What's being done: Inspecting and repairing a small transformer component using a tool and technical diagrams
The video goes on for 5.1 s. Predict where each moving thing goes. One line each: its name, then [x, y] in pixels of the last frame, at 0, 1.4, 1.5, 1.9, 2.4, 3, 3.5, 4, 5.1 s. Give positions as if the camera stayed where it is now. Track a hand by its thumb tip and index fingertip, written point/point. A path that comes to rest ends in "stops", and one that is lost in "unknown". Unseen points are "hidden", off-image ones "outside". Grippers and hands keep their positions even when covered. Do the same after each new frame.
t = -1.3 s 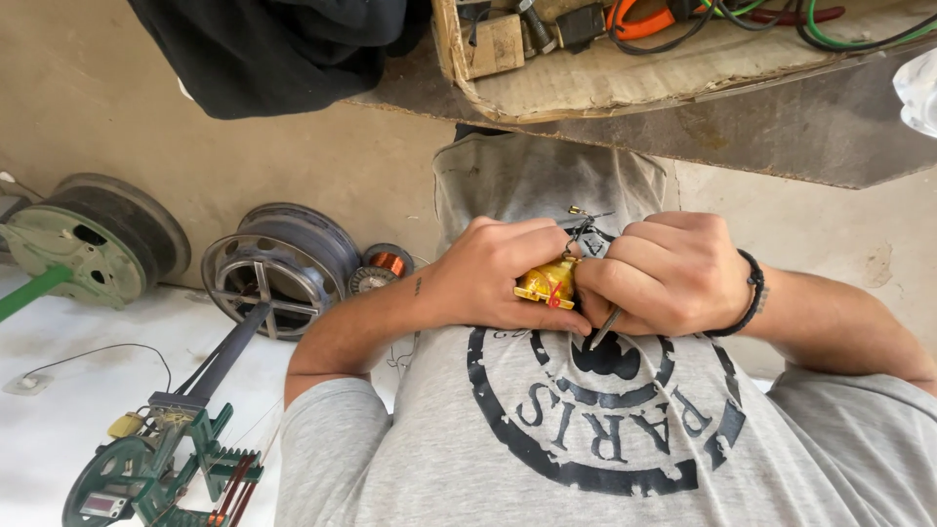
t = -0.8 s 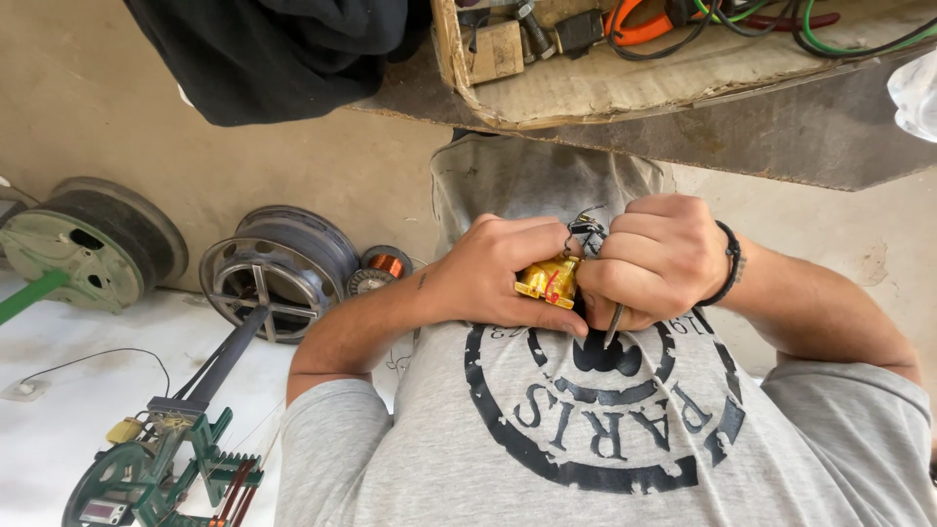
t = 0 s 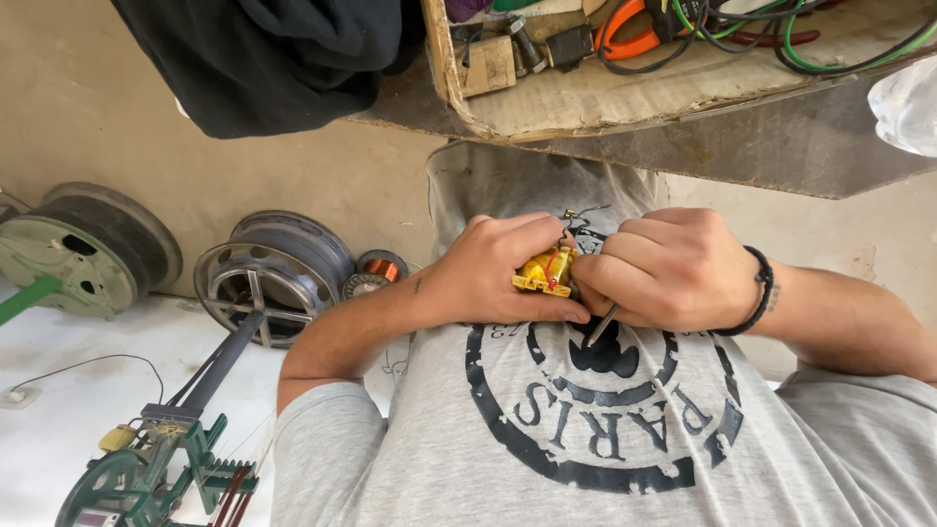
small yellow transformer with red and black wires: [546, 272] [539, 254] [539, 266] [538, 279] [540, 275] [543, 278] [546, 280] [548, 270] [545, 265]
thin metal hand tool: [602, 325] hidden hidden hidden hidden hidden hidden [627, 307] [600, 303]
left hand: [585, 317]/[566, 254] [551, 304]/[562, 254] [550, 320]/[561, 261] [547, 337]/[563, 274] [553, 332]/[570, 273] [553, 330]/[572, 280] [551, 334]/[571, 283] [581, 329]/[575, 255] [581, 316]/[566, 245]
right hand: [582, 275]/[592, 271] [611, 246]/[605, 238] [601, 249]/[597, 243] [589, 269]/[589, 261] [587, 272]/[588, 264] [589, 275]/[591, 271] [588, 280]/[589, 274] [591, 273]/[595, 264] [576, 266]/[591, 258]

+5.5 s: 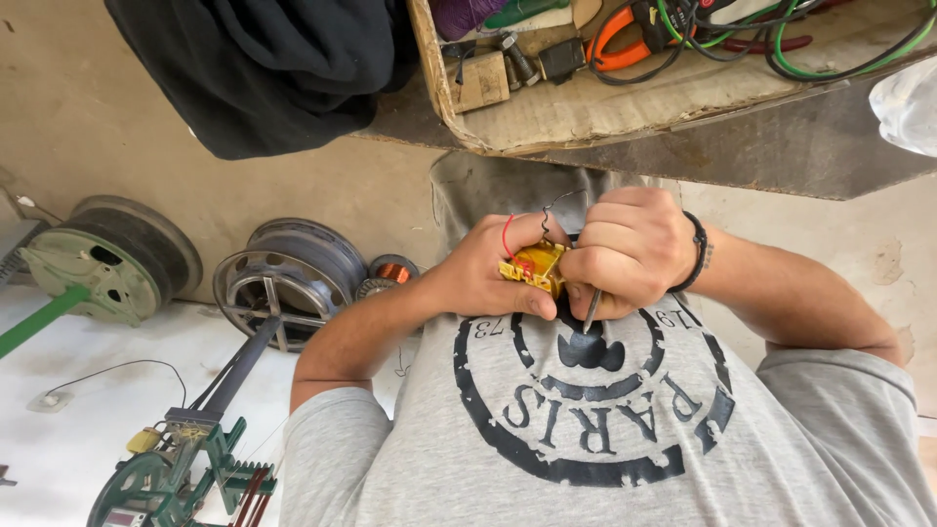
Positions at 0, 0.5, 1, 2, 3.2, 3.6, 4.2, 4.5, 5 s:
small yellow transformer with red and black wires: [534, 266] [529, 261] [530, 261] [574, 259] [217, 367] [203, 375] [246, 367] [241, 368] [225, 373]
thin metal hand tool: [591, 309] [595, 304] [595, 304] [670, 323] hidden hidden hidden hidden hidden
left hand: [558, 316]/[563, 255] [548, 302]/[555, 256] [549, 297]/[559, 248] [587, 280]/[595, 224] [191, 380]/[231, 346] [223, 402]/[203, 346] [271, 362]/[281, 319] [231, 361]/[269, 324] [194, 368]/[251, 336]
right hand: [571, 275]/[564, 265] [562, 272]/[554, 259] [566, 274]/[563, 263] [645, 279]/[636, 286] outside [396, 291]/[410, 256] [220, 382]/[211, 378] [227, 379]/[223, 368] [215, 373]/[209, 371]

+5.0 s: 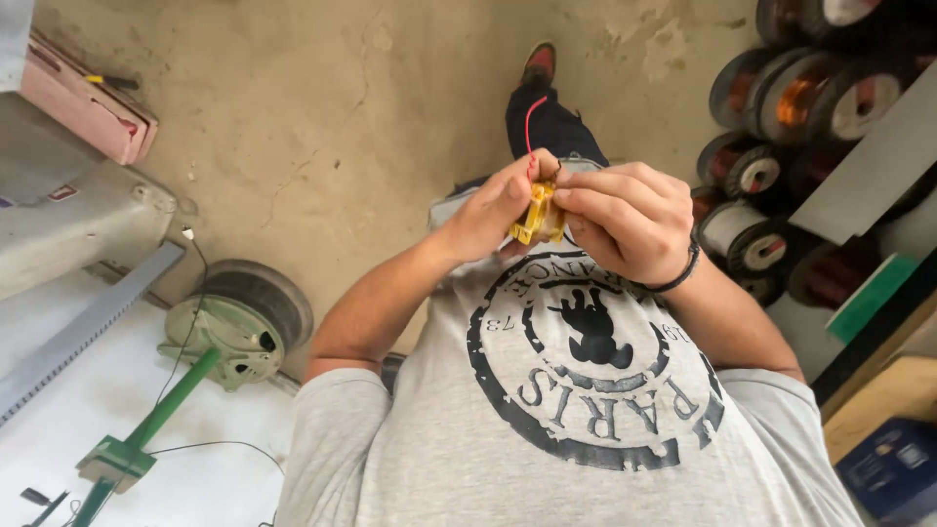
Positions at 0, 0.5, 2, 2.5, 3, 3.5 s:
small yellow transformer with red and black wires: [539, 214] outside outside outside hidden hidden
left hand: [520, 179]/[561, 193] outside outside outside unknown
right hand: [569, 204]/[556, 196] outside unknown

